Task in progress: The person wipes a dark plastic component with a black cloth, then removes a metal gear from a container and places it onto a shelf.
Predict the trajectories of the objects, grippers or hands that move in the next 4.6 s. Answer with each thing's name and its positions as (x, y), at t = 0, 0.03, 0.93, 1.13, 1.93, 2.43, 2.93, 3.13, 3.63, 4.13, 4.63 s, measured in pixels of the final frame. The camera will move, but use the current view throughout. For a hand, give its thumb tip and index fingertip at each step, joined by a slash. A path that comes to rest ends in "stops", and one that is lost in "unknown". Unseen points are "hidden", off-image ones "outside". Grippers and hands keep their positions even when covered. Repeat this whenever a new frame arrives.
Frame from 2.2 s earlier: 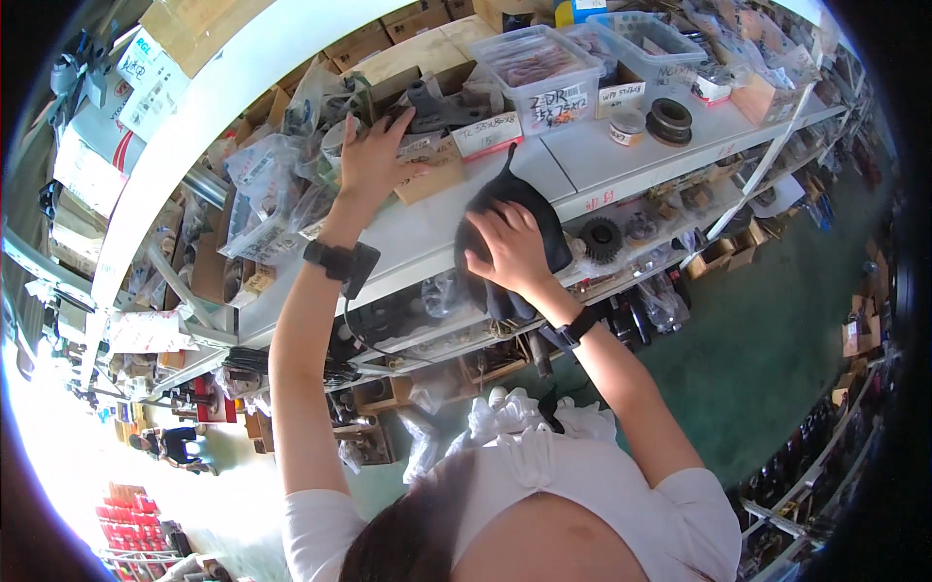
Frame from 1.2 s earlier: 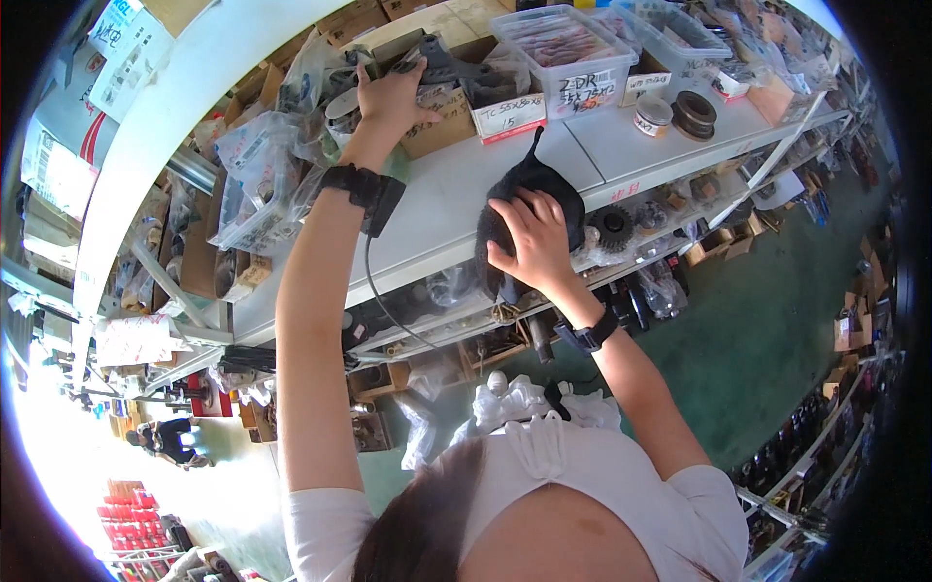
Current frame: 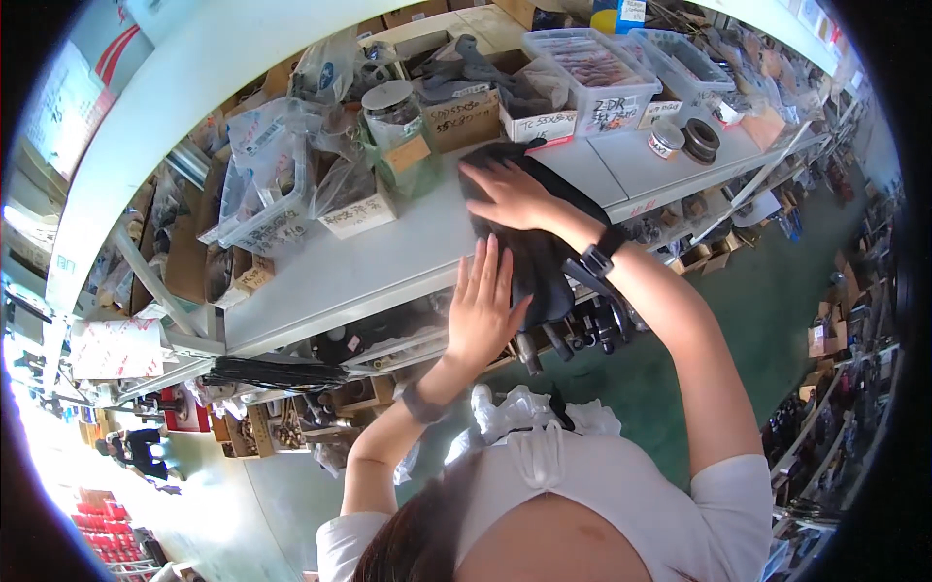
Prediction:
black cloth: (536, 233) (536, 233) (524, 224) (526, 224) (533, 227) (521, 234) (522, 237) (503, 231) (473, 242) (482, 243) (457, 244)
green translucent jar with orange label: (400, 138) (400, 138) (400, 138) (400, 138) (400, 138) (405, 142) (401, 132) (400, 131) (391, 109) (383, 91) (321, 107)
left hand: (521, 300)/(508, 256) (524, 295)/(509, 250) (498, 266)/(494, 228) (499, 276)/(499, 242) (515, 259)/(504, 220) (402, 143)/(380, 111) (394, 117)/(372, 106) (396, 118)/(371, 108) (390, 101)/(359, 98) (378, 83)/(350, 78) (296, 101)/(263, 106)
right hand: (472, 209)/(465, 166) (469, 204)/(463, 163) (457, 191)/(455, 160) (471, 204)/(466, 170) (474, 193)/(461, 162) (464, 196)/(457, 162) (457, 213)/(445, 180) (437, 229)/(421, 198) (402, 184)/(396, 162) (438, 252)/(418, 218) (401, 175)/(391, 157)

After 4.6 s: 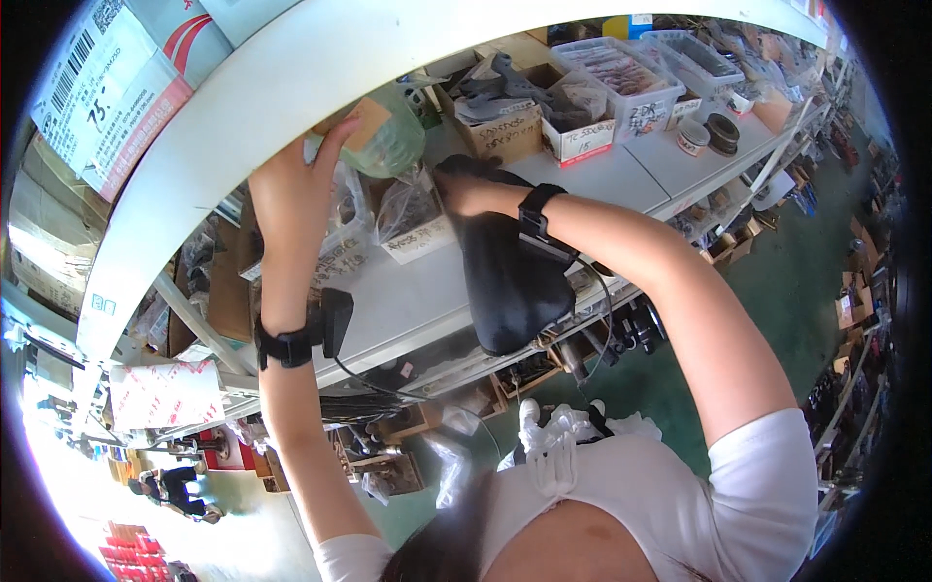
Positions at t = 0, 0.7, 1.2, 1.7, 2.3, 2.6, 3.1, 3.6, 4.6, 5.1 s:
black cloth: (507, 262) (513, 246) (548, 248) (562, 253) (566, 258) (621, 231) (533, 256) (525, 271) (667, 269) (636, 305)
green translucent jar with orange label: (379, 131) (389, 144) (466, 118) (458, 169) (469, 175) (465, 167) stops
left hand: (353, 125)/(317, 131) (354, 150)/(322, 150) (460, 116)/(428, 109) (455, 174)/(434, 162) (461, 187)/(444, 168) (475, 286)/(476, 276) (497, 356)/(478, 335) (508, 333)/(475, 310) (614, 324)/(618, 312) (610, 367)/(617, 354)
right hand: (445, 198)/(431, 181) (445, 188)/(440, 182) (518, 261)/(499, 231) (529, 260)/(513, 226) (536, 260)/(522, 228) (610, 218)/(604, 192) (488, 296)/(479, 264) (476, 315)/(466, 277) (681, 287)/(696, 243) (652, 317)/(671, 266)

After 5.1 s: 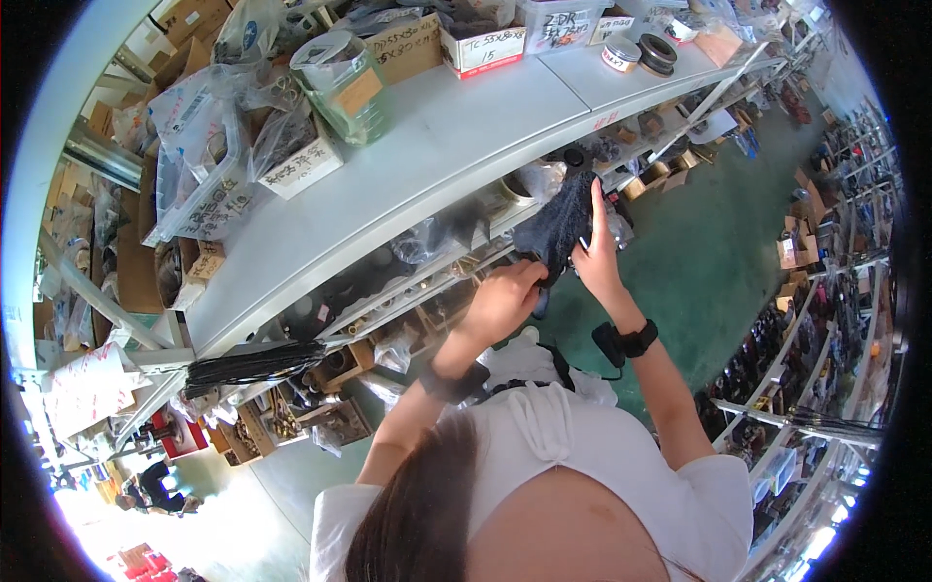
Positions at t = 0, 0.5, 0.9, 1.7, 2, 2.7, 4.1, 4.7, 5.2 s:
black cloth: (556, 226) (504, 158) (508, 159) (550, 137) (545, 139) (518, 140) (549, 140) (508, 138) (507, 150)
white and red labeled cardboard box: (484, 39) (484, 39) (484, 39) (484, 39) (473, 48) (468, 31) (472, 32) (476, 21) (476, 21)
left hand: (532, 294)/(539, 279) (453, 253)/(449, 237) (455, 261)/(453, 241) (473, 84)/(467, 55) (457, 58)/(445, 47) (452, 27)/(441, 22) (456, 39)/(446, 36) (468, 230)/(472, 205) (455, 270)/(456, 248)
right hand: (576, 239)/(595, 185) (475, 163)/(459, 113) (489, 164)/(476, 125) (532, 141)/(524, 103) (520, 146)/(514, 108) (481, 125)/(461, 87) (525, 166)/(497, 116) (452, 134)/(428, 96) (472, 158)/(453, 118)

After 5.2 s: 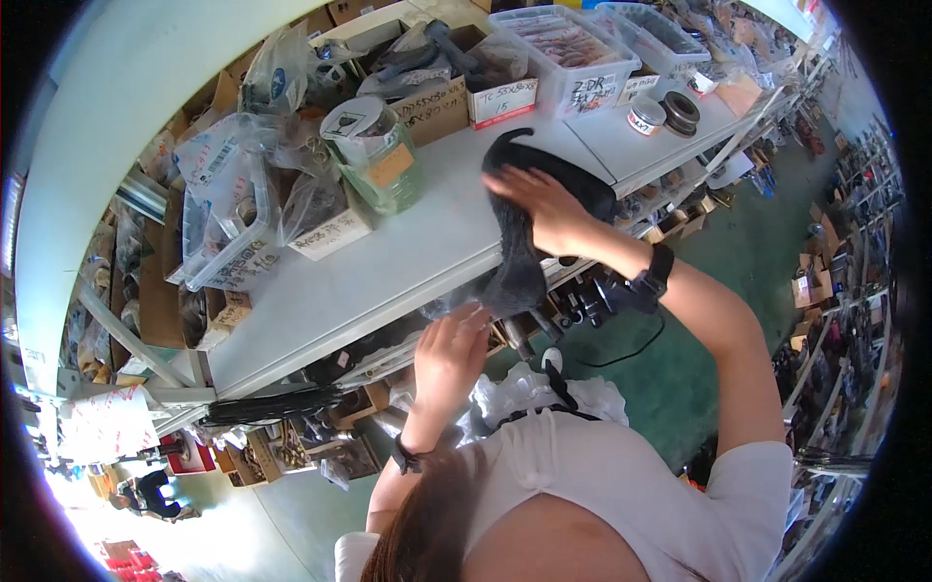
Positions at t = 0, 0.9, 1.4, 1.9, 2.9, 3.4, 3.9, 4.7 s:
black cloth: (536, 215) (588, 214) (612, 191) (602, 193) (564, 183) (602, 185) (649, 205) (535, 223)
clear plastic bin marked ZDR: (566, 61) (566, 61) (556, 60) (548, 52) (552, 43) (548, 49) (571, 50) (565, 50)
left hand: (480, 335)/(483, 316) (543, 293)/(554, 271) (545, 99)/(539, 60) (547, 40)/(512, 32) (555, 27)/(530, 18) (564, 57)/(536, 43) (579, 109)/(577, 72) (504, 275)/(507, 255)
right hand: (501, 221)/(484, 179) (580, 207)/(571, 167) (596, 205)/(593, 160) (580, 189)/(571, 145) (524, 114)/(513, 92) (581, 206)/(565, 162) (665, 178)/(648, 147) (500, 258)/(487, 215)

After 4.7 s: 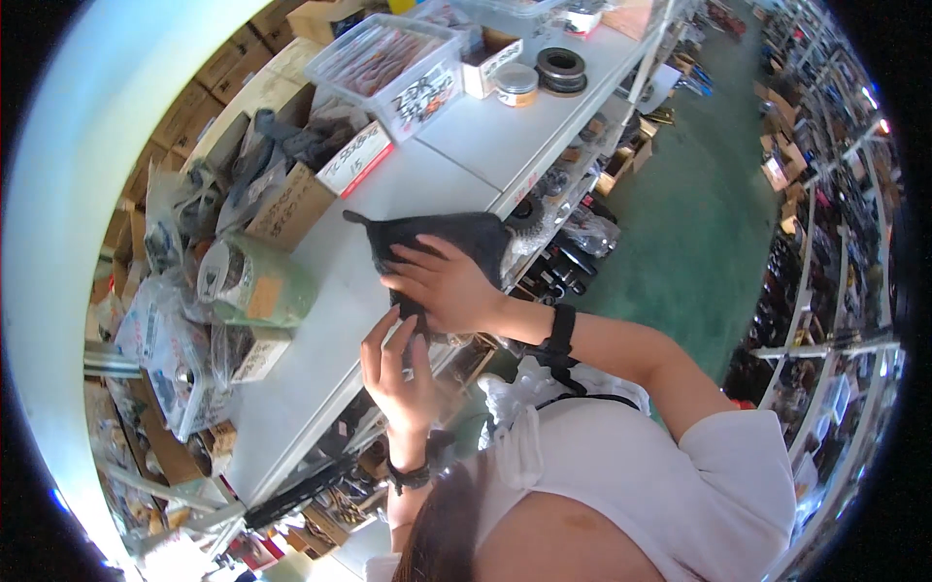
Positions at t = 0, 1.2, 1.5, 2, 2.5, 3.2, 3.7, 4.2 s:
black cloth: (440, 262) (557, 187) (559, 166) (550, 168) (569, 161) (518, 189) (475, 246) (472, 328)
left hand: (415, 340)/(411, 320) (559, 105)/(545, 76) (552, 109)/(536, 73) (531, 111)/(520, 76) (563, 110)/(554, 72) (517, 261)/(484, 252) (459, 316)/(438, 310) (479, 372)/(475, 360)
right hand: (420, 310)/(388, 278) (547, 177)/(532, 148) (545, 176)/(531, 149) (529, 184)/(511, 159) (540, 182)/(526, 149) (509, 239)/(488, 202) (453, 283)/(422, 249) (487, 335)/(473, 314)

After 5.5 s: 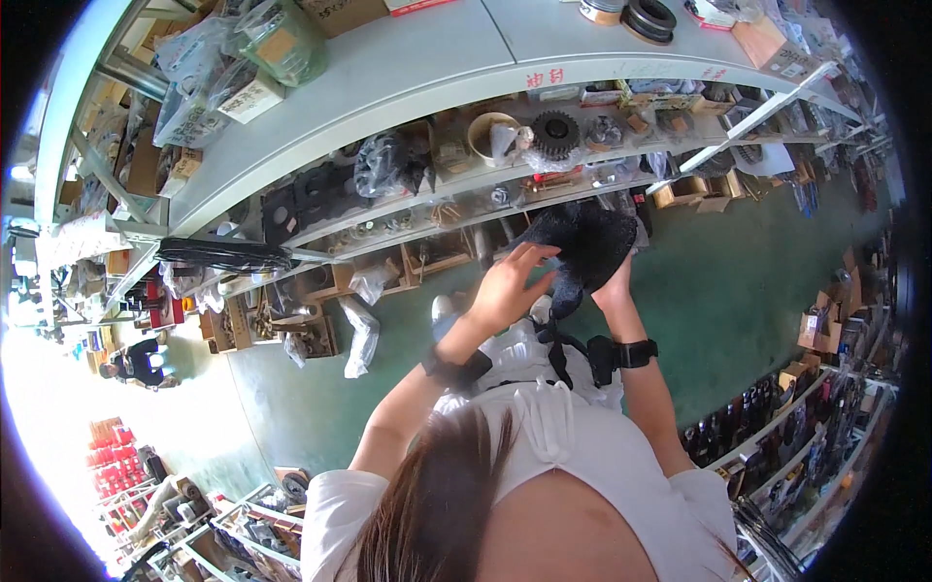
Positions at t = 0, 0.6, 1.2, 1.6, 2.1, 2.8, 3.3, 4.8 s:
black cloth: (580, 247) (460, 263) (545, 294) (548, 281) (551, 279) (464, 176) (456, 197) (476, 177)
small green cup with plastic bag inside: hidden hidden hidden hidden (460, 159) (416, 293) (408, 299) (417, 195)
left hand: (550, 278)/(553, 253) (376, 265)/(376, 251) (427, 210)/(429, 196) (467, 172)/(463, 121) (450, 182)/(460, 139) (419, 320)/(411, 270) (405, 330)/(394, 277) (417, 224)/(396, 170)
right hand: (616, 229)/(584, 214) (505, 240)/(481, 231) (563, 290)/(558, 277) (597, 278)/(576, 259) (585, 270)/(564, 259) (475, 181)/(475, 175) (459, 179)/(458, 164) (472, 194)/(467, 183)

